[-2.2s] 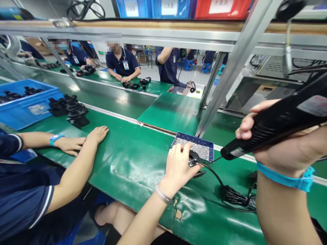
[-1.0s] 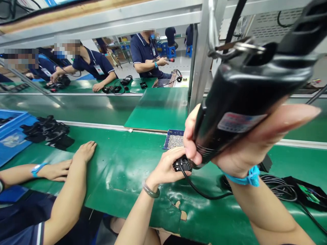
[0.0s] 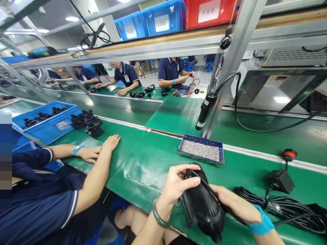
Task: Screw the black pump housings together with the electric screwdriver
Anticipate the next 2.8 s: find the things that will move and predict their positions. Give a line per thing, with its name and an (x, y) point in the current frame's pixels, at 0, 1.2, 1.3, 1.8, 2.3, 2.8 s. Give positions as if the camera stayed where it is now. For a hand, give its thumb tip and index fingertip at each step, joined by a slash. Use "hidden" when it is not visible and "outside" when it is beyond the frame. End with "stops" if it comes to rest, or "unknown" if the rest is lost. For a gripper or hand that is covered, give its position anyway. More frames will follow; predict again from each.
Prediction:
black pump housing with power cord: (202, 203) (202, 220) (204, 226) (220, 239) (223, 241) (206, 220)
left hand: (203, 180)/(200, 169) (190, 187)/(195, 177) (191, 188)/(196, 178) (203, 196)/(210, 194) (207, 200)/(213, 199) (196, 211)/(198, 183)
right hand: (215, 191)/(197, 192) outside/(202, 216) outside/(202, 223) outside/(201, 217) outside/(200, 218) (218, 238)/(206, 201)

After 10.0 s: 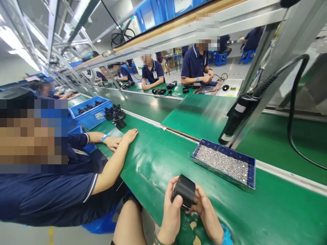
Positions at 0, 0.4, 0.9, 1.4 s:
black cylindrical pump part: (184, 191) (184, 198) (189, 200) (188, 204)
left hand: (180, 194)/(180, 180) (183, 205)/(179, 181) (192, 216)/(181, 185) (179, 200)/(182, 188)
right hand: (203, 195)/(189, 187) (186, 215)/(189, 188) (191, 218)/(192, 188) (190, 226)/(195, 187)

